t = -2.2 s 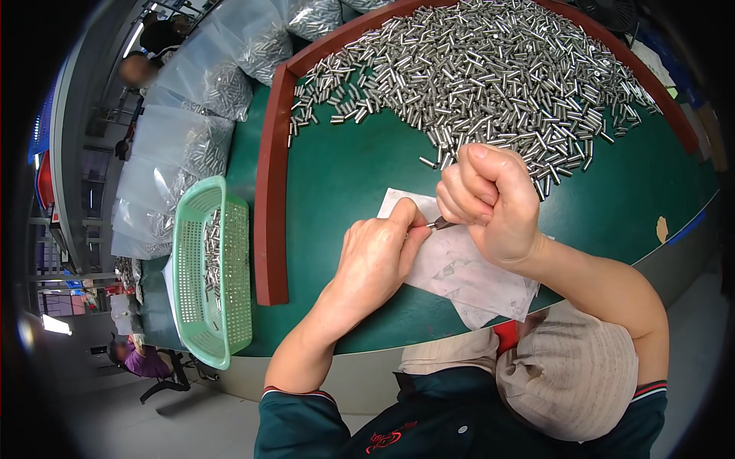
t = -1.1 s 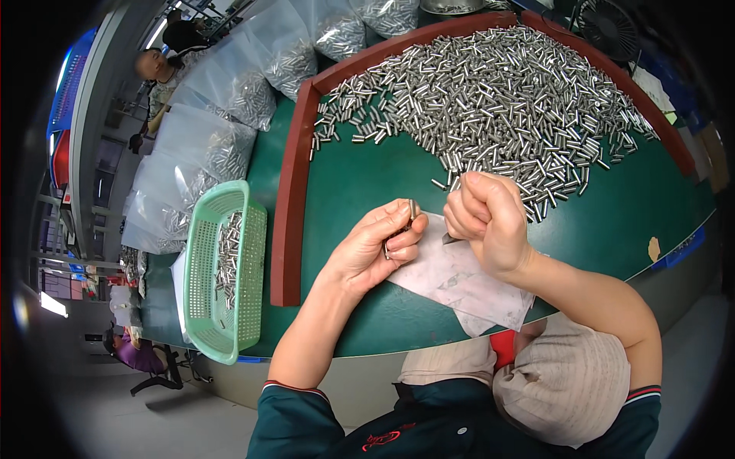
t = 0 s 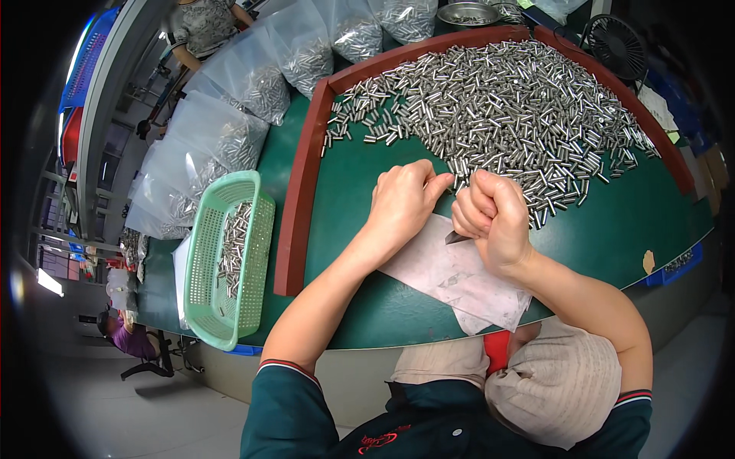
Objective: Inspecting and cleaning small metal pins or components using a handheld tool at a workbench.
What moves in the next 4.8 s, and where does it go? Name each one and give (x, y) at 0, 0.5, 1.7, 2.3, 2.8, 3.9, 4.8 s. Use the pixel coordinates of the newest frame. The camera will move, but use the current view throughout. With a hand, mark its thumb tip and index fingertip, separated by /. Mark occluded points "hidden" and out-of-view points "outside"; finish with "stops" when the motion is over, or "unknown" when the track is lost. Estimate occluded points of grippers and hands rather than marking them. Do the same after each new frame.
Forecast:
handful of small metal pins: hidden hidden (439, 240) (438, 241) (438, 237) (391, 229) hidden
left hand: (441, 178)/(424, 189) (437, 186)/(427, 182) (430, 244)/(421, 242) (429, 244)/(423, 242) (431, 238)/(422, 239) (392, 203)/(419, 199) (203, 234)/(188, 225)

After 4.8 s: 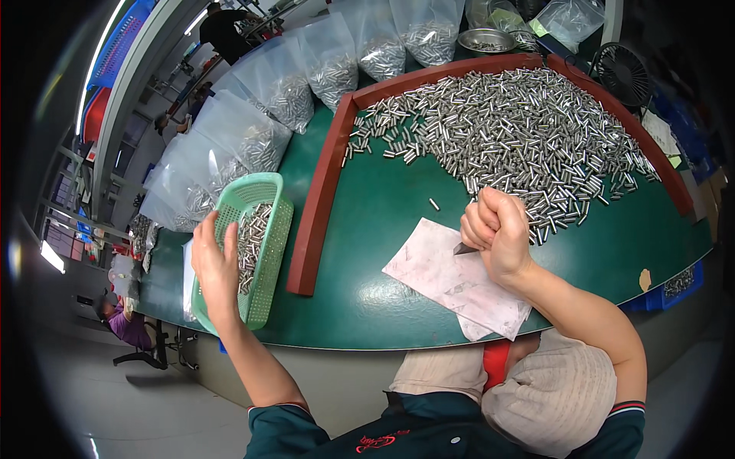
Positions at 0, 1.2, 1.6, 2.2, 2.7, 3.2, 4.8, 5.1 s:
left hand: (228, 223)/(214, 212) (390, 158)/(389, 157) (443, 267)/(444, 257) (445, 264)/(447, 255) unknown
right hand: (484, 190)/(499, 228) (493, 183)/(505, 219) (491, 184)/(504, 223) (501, 186)/(512, 228) unknown

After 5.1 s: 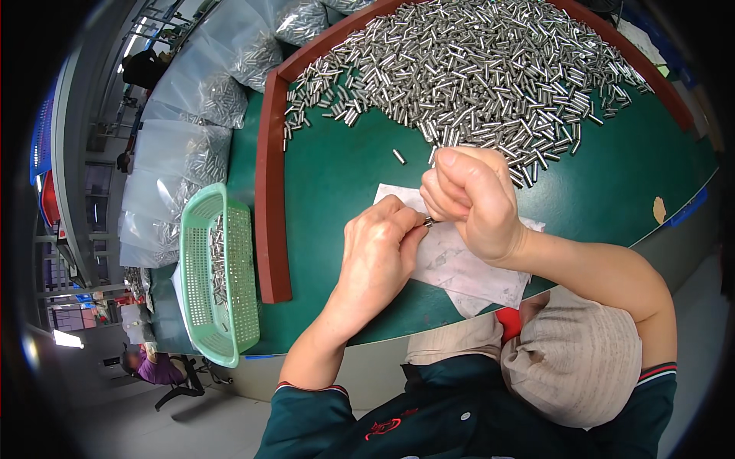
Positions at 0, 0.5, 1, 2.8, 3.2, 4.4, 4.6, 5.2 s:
small bunch of metal pins: (426, 221) (425, 223) (418, 205) hidden hidden hidden (362, 208) hidden
single silver metal pin: (399, 156) (399, 156) (399, 156) (422, 220) (423, 220) (382, 188) hidden hidden
left hand: (417, 231)/(415, 225) (416, 230)/(411, 228) (412, 211)/(411, 205) (411, 228)/(403, 227) (409, 228)/(404, 227) (374, 190)/(384, 187) (345, 167)/(364, 184) (350, 123)/(341, 123)
right hand: (445, 150)/(472, 199) (441, 155)/(469, 194) (445, 139)/(474, 186) (453, 135)/(477, 186) unknown

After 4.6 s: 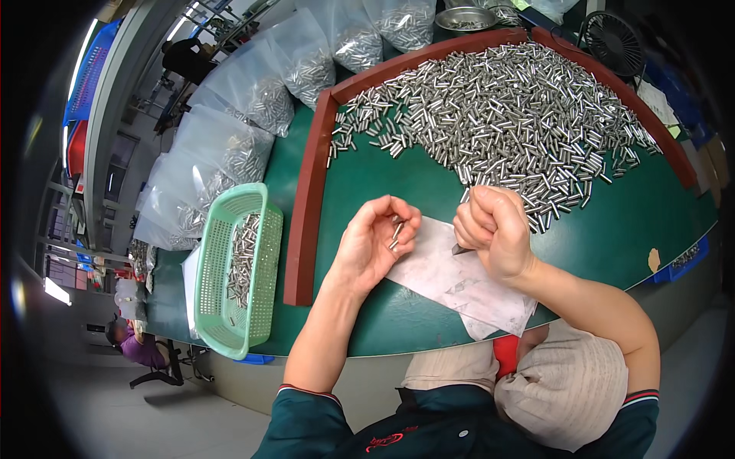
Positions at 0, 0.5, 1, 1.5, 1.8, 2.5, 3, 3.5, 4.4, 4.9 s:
few silver metal pins: hidden (386, 153) (406, 176) (439, 254) (441, 255) (443, 251) stops
left hand: (387, 196)/(400, 214) (390, 156)/(381, 155) (399, 180)/(394, 178) (431, 266)/(428, 252) (433, 263)/(427, 257) (434, 258)/(428, 254) (433, 258)/(429, 254) (437, 256)/(428, 252) (425, 244)/(422, 244) (427, 250)/(419, 246)

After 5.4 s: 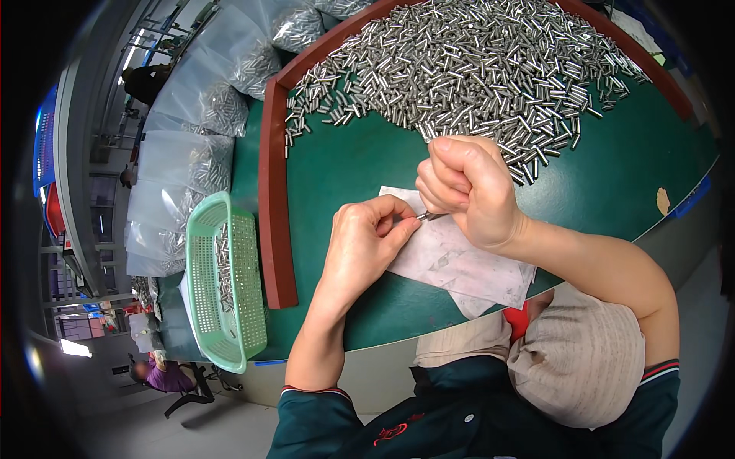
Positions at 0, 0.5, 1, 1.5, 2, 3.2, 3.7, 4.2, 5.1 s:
few silver metal pins: (419, 216) (420, 218) (420, 212) (383, 187) hidden hidden hidden hidden hidden
single silver metal pin: hidden hidden hidden hidden hidden (421, 214) (423, 223) (423, 225) (382, 202)
right hand: (436, 141)/(469, 186) (426, 161)/(456, 197) (427, 156)/(456, 191) (437, 135)/(470, 177) (443, 136)/(476, 181) (445, 137)/(477, 182) unknown

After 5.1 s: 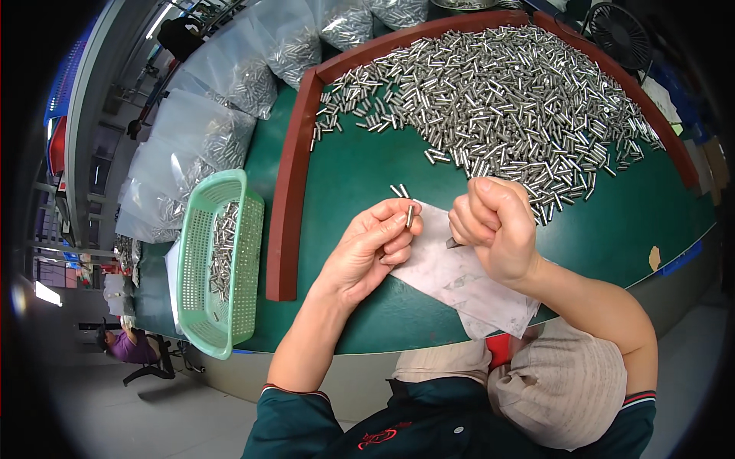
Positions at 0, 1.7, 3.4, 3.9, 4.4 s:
single silver metal pin: (395, 190) (438, 241) (405, 205) hidden hidden
left hand: (401, 213)/(414, 210) (431, 245)/(421, 243) (396, 200)/(411, 200) (388, 179)/(390, 195) (404, 192)/(402, 185)
right hand: (477, 183)/(498, 226) (483, 174)/(500, 221) (490, 171)/(506, 220) (482, 172)/(504, 219) (482, 170)/(503, 216)

